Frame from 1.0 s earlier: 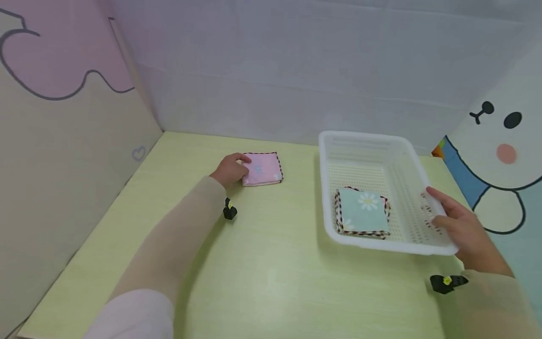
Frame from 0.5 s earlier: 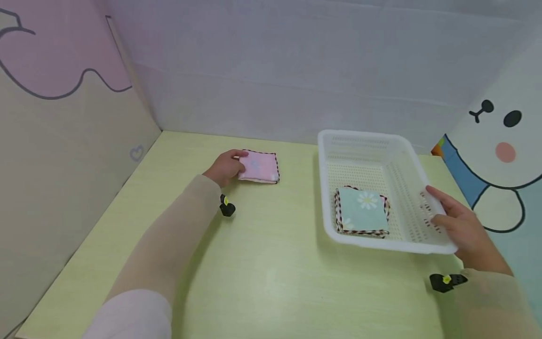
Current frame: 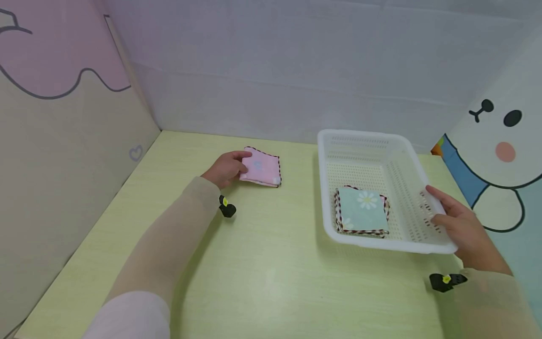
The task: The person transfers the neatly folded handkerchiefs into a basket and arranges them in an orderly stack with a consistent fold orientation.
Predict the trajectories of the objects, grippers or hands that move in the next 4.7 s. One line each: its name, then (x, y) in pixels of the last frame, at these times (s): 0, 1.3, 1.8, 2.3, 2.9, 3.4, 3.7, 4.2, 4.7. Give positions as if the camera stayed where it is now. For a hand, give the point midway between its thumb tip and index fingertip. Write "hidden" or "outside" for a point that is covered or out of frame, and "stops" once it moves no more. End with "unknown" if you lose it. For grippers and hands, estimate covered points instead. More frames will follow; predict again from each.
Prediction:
pink folded handkerchief: (261, 167) (273, 161) (280, 161) (290, 164) (306, 169) (326, 176) (335, 177) (348, 175) (357, 180)
left hand: (248, 162) (260, 155) (267, 154) (277, 156) (292, 161) (311, 168) (322, 169) (335, 166) (345, 171)

